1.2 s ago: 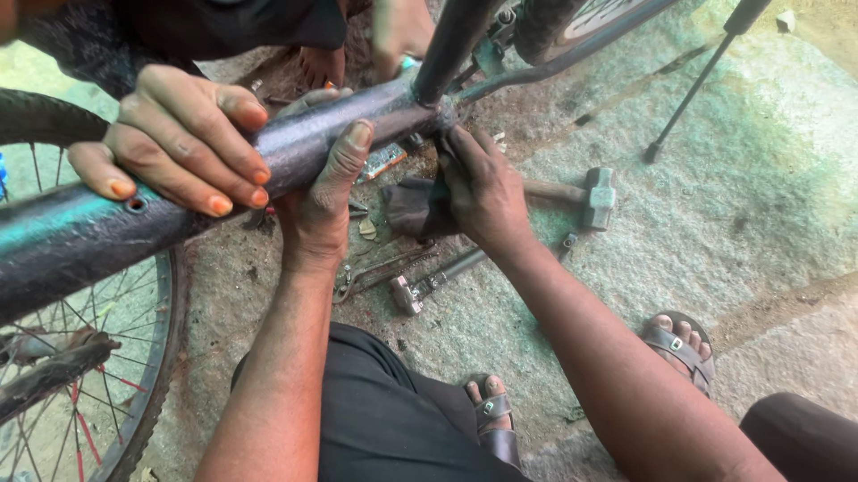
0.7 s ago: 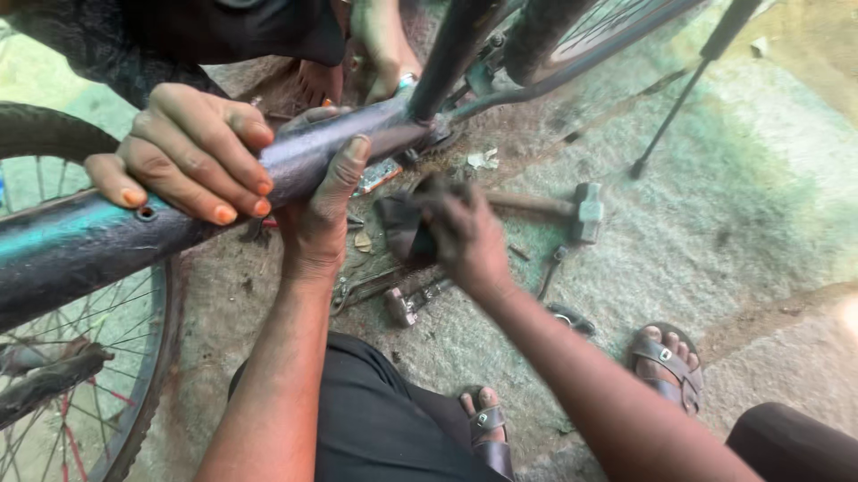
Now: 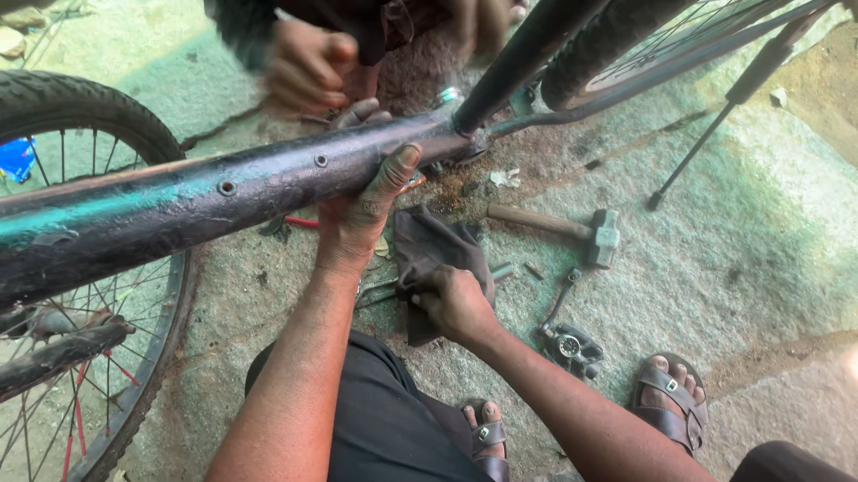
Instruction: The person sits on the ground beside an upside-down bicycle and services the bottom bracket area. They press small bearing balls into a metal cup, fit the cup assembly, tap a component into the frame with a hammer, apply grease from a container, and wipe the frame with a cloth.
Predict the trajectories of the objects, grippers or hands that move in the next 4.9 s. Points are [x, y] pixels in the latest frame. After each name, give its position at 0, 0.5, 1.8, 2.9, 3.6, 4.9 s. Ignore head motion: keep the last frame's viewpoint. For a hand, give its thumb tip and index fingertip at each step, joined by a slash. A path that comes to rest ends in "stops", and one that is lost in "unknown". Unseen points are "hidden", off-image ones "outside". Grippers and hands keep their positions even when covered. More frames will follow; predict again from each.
dark cloth rag: [440, 257] [436, 286] [445, 259] [447, 278] [439, 286] [428, 298]
left hand: [406, 165]/[369, 120] [439, 241]/[403, 192] [471, 219]/[484, 215] [478, 236]/[468, 193] [480, 205]/[470, 202] [437, 225]/[430, 217]
right hand: [417, 299]/[412, 285] [434, 271]/[434, 257] [459, 229]/[469, 179] [437, 257]/[434, 223] [444, 257]/[439, 258] [435, 281]/[431, 259]

